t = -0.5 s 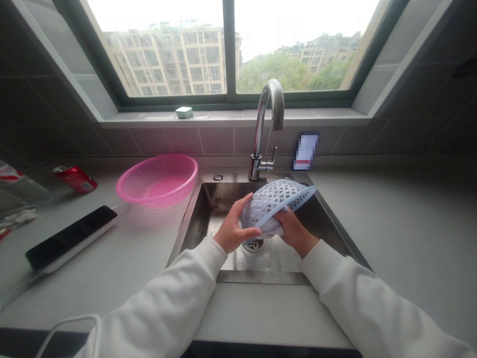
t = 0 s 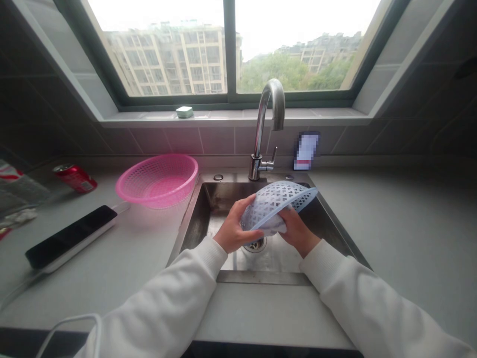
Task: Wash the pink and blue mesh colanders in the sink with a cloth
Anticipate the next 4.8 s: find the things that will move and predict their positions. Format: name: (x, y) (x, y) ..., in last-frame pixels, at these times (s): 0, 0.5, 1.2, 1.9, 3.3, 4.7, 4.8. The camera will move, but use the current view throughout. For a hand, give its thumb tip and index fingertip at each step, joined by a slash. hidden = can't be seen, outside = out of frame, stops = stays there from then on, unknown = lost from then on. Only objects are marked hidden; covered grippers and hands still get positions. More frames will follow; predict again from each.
white cloth: (275, 224) (274, 223) (272, 225) hidden (281, 218) (279, 222) (285, 219)
right hand: (268, 211)/(265, 202) (266, 216)/(266, 205) (262, 221)/(262, 207) unknown

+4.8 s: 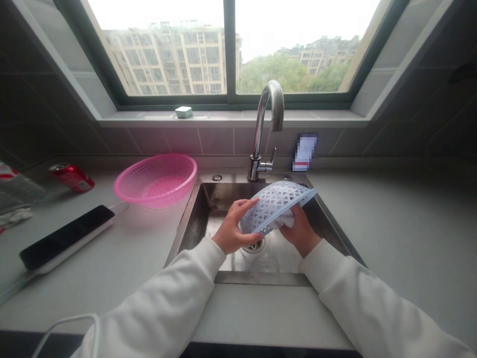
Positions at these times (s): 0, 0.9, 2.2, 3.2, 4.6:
white cloth: (284, 220) (279, 222) (276, 227) (274, 230) (276, 223)
right hand: (269, 218)/(272, 203) (267, 217)/(269, 203) (265, 218)/(262, 205) stops

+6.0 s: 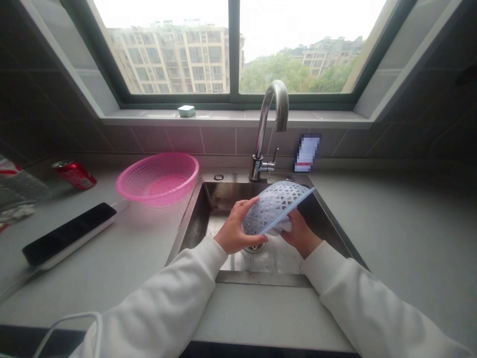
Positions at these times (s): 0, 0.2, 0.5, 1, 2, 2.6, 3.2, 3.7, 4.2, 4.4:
white cloth: (282, 225) (279, 227) (277, 224) (276, 228) (275, 231) (279, 225) (285, 218) (282, 222) (282, 219) (273, 230)
left hand: (267, 241)/(260, 198) (269, 242)/(258, 196) (267, 240)/(257, 197) (268, 242)/(257, 198) (268, 241)/(257, 198) (269, 239)/(259, 198) (267, 236)/(257, 197) (264, 232)/(258, 199) (266, 237)/(259, 198) (266, 241)/(261, 200)
right hand: (267, 221)/(266, 204) (266, 223)/(265, 207) (266, 221)/(267, 206) (264, 221)/(262, 207) (264, 222)/(261, 206) (265, 220)/(265, 203) (272, 212)/(271, 202) (271, 219)/(272, 204) (272, 216)/(273, 203) (266, 213)/(262, 205)

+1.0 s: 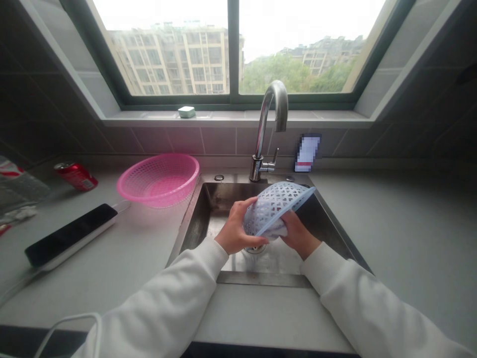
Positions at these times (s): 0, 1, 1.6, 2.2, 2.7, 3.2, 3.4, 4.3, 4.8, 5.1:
white cloth: (277, 229) (275, 232) (279, 226) (286, 219) (282, 222) (282, 220) (274, 230) (284, 222) (281, 224) (280, 225)
left hand: (268, 243)/(257, 199) (268, 241)/(258, 198) (269, 239)/(259, 199) (267, 236)/(257, 197) (264, 232)/(258, 199) (267, 237)/(260, 199) (267, 241)/(261, 200) (266, 239)/(260, 198) (265, 241)/(260, 201) (269, 243)/(258, 199)
right hand: (265, 221)/(262, 208) (265, 223)/(261, 206) (265, 220)/(266, 204) (272, 212)/(272, 202) (271, 219)/(272, 204) (272, 216)/(273, 203) (267, 213)/(262, 205) (270, 215)/(269, 202) unknown

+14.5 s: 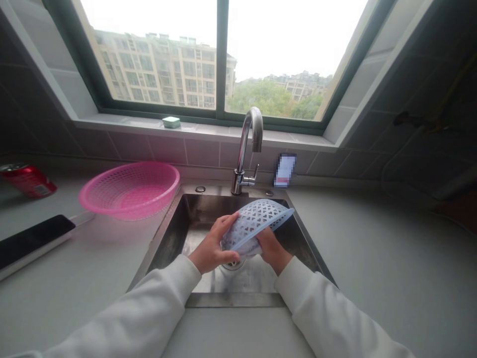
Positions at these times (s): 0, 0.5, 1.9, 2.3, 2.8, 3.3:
white cloth: (250, 247) (254, 244) (253, 242) (252, 246) (258, 238) (264, 235)
right hand: (245, 233)/(240, 226) (247, 233)/(243, 227) (247, 233)/(245, 223) (245, 234)/(241, 224) (249, 237)/(249, 219) (253, 236)/(256, 215)

